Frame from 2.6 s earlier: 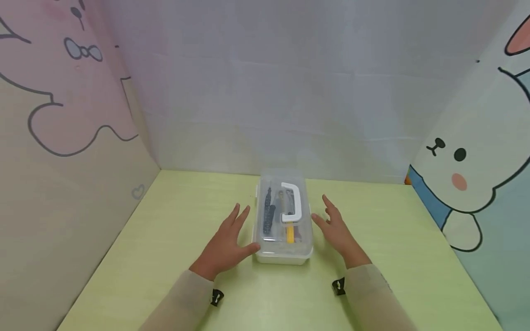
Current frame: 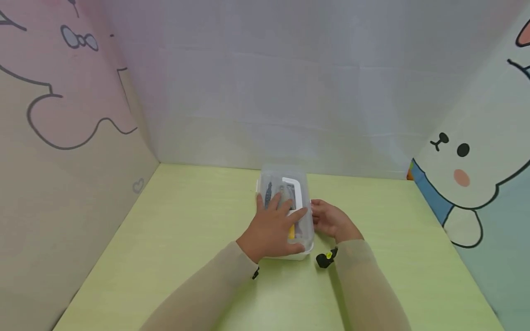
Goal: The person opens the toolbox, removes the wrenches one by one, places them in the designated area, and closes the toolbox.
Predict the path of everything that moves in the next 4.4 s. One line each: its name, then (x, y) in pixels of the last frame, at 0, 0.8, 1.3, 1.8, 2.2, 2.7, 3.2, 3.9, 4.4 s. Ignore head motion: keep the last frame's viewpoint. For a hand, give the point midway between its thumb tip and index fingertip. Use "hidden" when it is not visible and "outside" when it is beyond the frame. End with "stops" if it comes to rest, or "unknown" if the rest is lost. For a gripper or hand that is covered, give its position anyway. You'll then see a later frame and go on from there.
right hand: (305, 204) (304, 207) (306, 206) (309, 205) (311, 203) (315, 202) (316, 204) (317, 214) (318, 225)

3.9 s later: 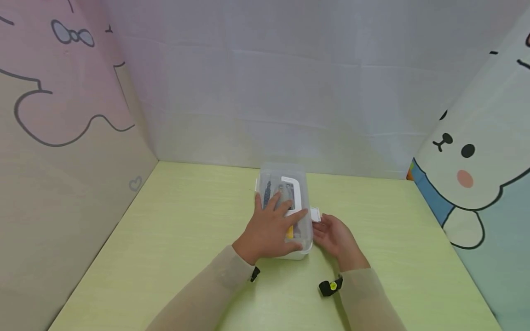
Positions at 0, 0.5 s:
right hand: (316, 216) (317, 228)

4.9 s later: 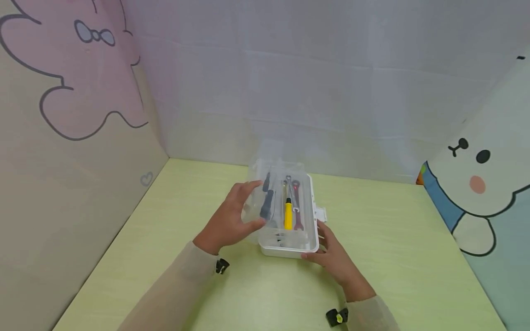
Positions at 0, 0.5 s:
left hand: (262, 201) (241, 202)

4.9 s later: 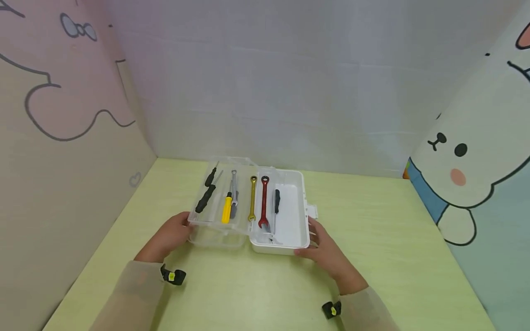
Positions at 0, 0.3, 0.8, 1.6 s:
right hand: (298, 232) (302, 224) (292, 211) (241, 200)

